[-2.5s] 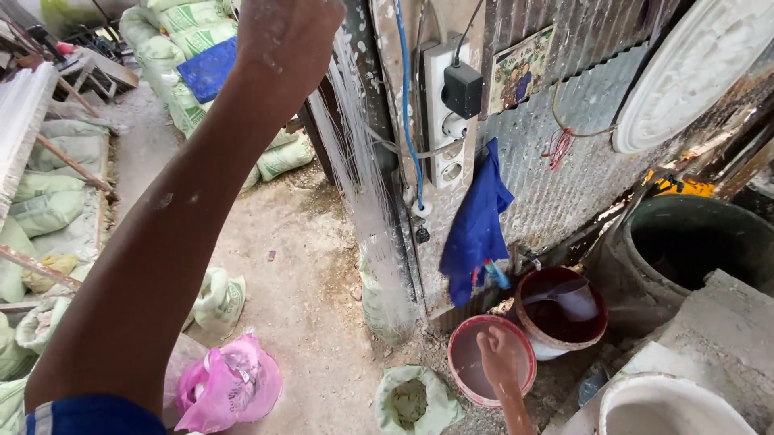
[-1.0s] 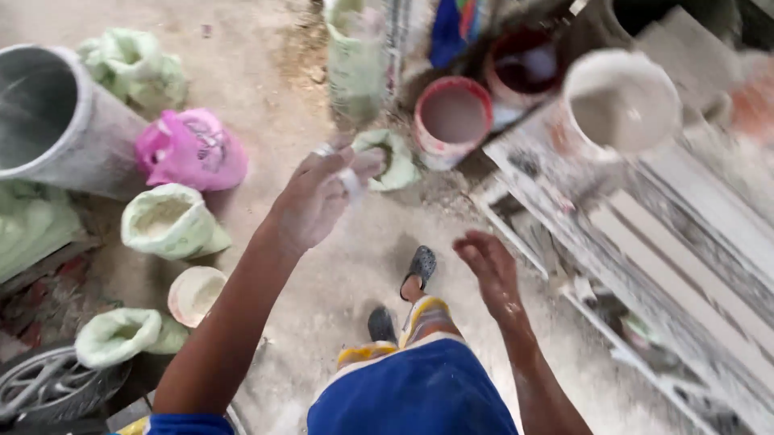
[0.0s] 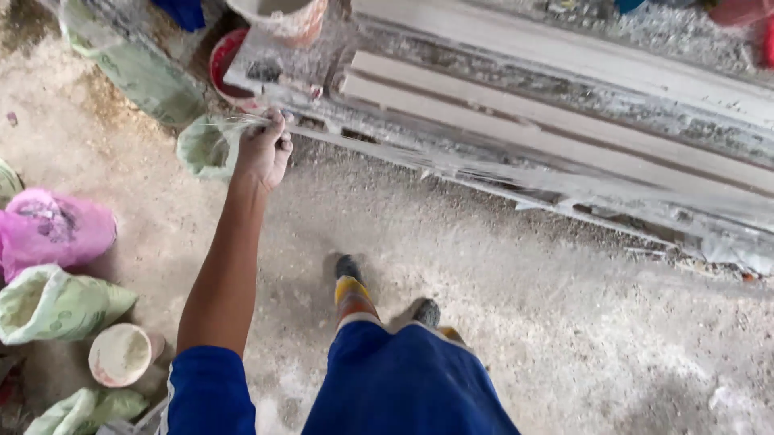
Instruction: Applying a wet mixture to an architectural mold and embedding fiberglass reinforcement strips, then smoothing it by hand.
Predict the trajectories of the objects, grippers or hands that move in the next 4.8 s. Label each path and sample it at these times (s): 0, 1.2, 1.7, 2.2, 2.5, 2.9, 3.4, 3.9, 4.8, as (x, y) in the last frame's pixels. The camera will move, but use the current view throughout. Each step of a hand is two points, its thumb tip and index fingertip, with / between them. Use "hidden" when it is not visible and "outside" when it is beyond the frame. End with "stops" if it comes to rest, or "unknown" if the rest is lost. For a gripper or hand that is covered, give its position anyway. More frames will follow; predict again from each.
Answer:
white fiberglass strand bundle: (508, 173) (558, 139) (574, 154) (619, 97) (662, 116) (741, 141) outside outside outside
left hand: (283, 112)/(280, 115) (344, 65)/(339, 68) (346, 65)/(340, 72) (335, 66)/(324, 67) (331, 61)/(297, 68) (549, 134)/(539, 137) outside outside outside/(756, 197)

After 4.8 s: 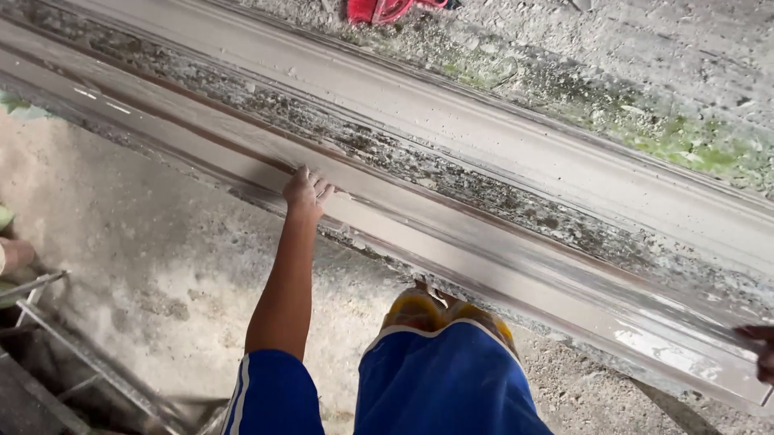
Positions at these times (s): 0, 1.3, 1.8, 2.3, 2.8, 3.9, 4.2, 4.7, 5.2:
white fiberglass strand bundle: (387, 203) (459, 214) (524, 242) (591, 273) (649, 296) (581, 265) stops
left hand: (301, 167)/(307, 172) (428, 200)/(424, 197) (530, 254)/(520, 248) (653, 305)/(648, 304) (708, 332)/(699, 324) (648, 327)/(658, 293) (641, 302)/(646, 272) (637, 325)/(653, 293) (701, 346)/(718, 311)
right hand: (736, 343)/(712, 312) outside outside outside outside (682, 338)/(720, 309) (667, 330)/(688, 293) (675, 352)/(709, 316) (713, 355)/(753, 334)

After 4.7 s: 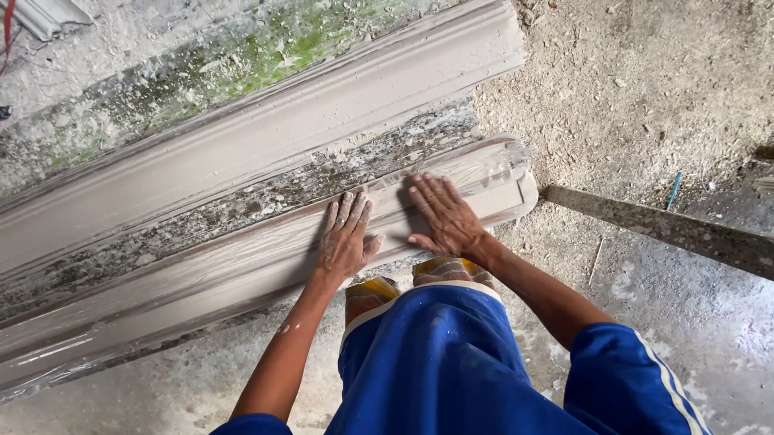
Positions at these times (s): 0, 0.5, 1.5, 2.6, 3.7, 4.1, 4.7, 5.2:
left hand: (381, 235)/(369, 201) (432, 212)/(422, 174) (512, 148)/(503, 150) (495, 161)/(511, 132) (465, 200)/(473, 174) (387, 244)/(366, 215) (296, 322)/(275, 306) (226, 434)/(207, 430)
right hand: (407, 240)/(409, 189) (439, 215)/(458, 169) (517, 223)/(544, 211) (495, 183)/(528, 159) (480, 197)/(490, 161) (437, 215)/(455, 174) (323, 273)/(324, 234) (229, 318)/(228, 285)

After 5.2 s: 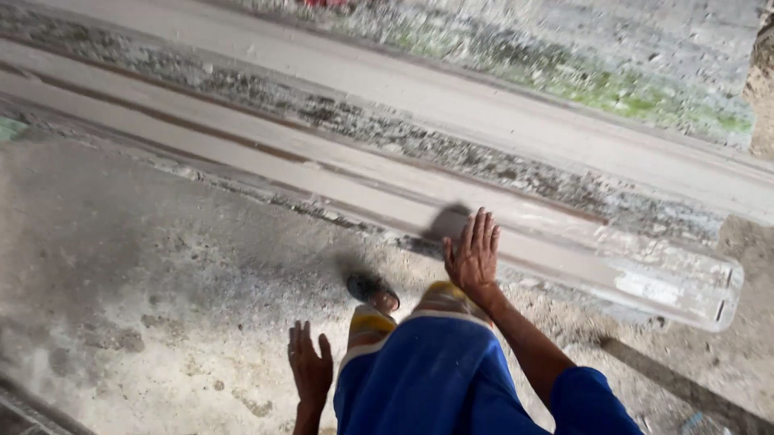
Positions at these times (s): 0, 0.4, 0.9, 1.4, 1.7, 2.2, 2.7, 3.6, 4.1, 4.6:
left hand: (323, 337)/(307, 321) (235, 331)/(228, 321) (193, 316)/(189, 309) (139, 265)/(136, 261) (78, 286)/(81, 283) outside outside outside outside outside
right hand: (446, 240)/(472, 215) (411, 207)/(442, 189) (372, 190)/(404, 168) (239, 161)/(267, 137) (153, 132)/(184, 110) (21, 95)/(55, 71) outside outside outside outside

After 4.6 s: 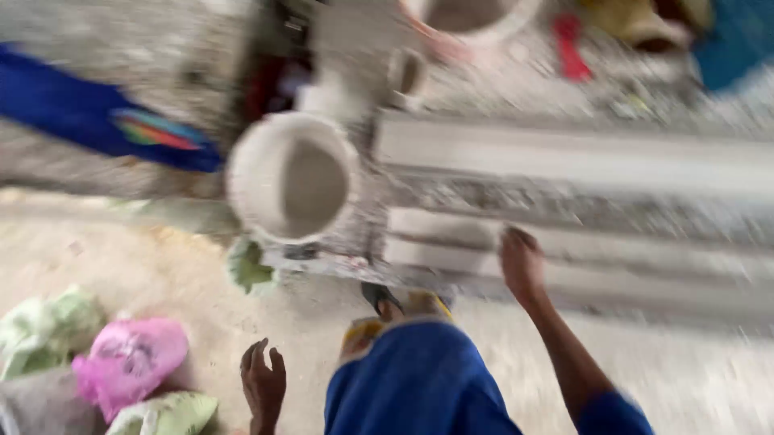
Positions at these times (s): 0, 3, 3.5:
white fiberglass strand bundle: hidden (481, 423) (583, 407)
left hand: (272, 350)/(266, 339) (472, 320)/(491, 322) (407, 303)/(425, 299)
right hand: (507, 242)/(506, 226) outside outside

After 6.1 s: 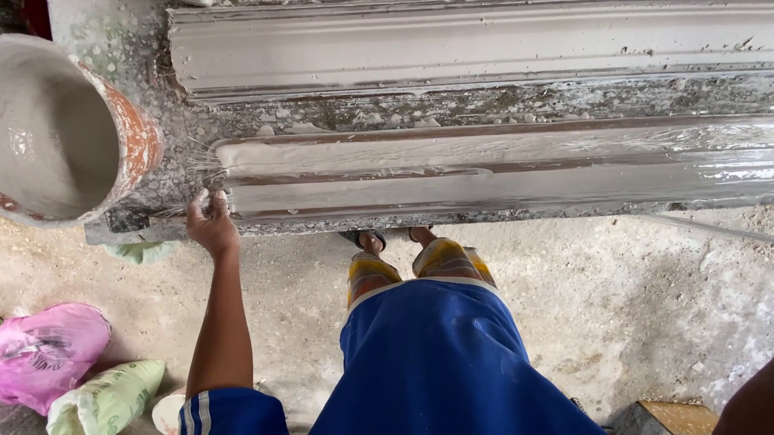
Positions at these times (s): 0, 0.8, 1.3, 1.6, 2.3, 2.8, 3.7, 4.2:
white fiberglass strand bundle: (556, 184) (583, 183) (603, 180) (652, 179) (720, 182) outside outside (761, 181)
left hand: (216, 193)/(202, 191) (205, 192)/(176, 191) (379, 204)/(380, 186) (481, 206)/(469, 170) (538, 216)/(530, 185) outside outside (652, 174)/(642, 177)

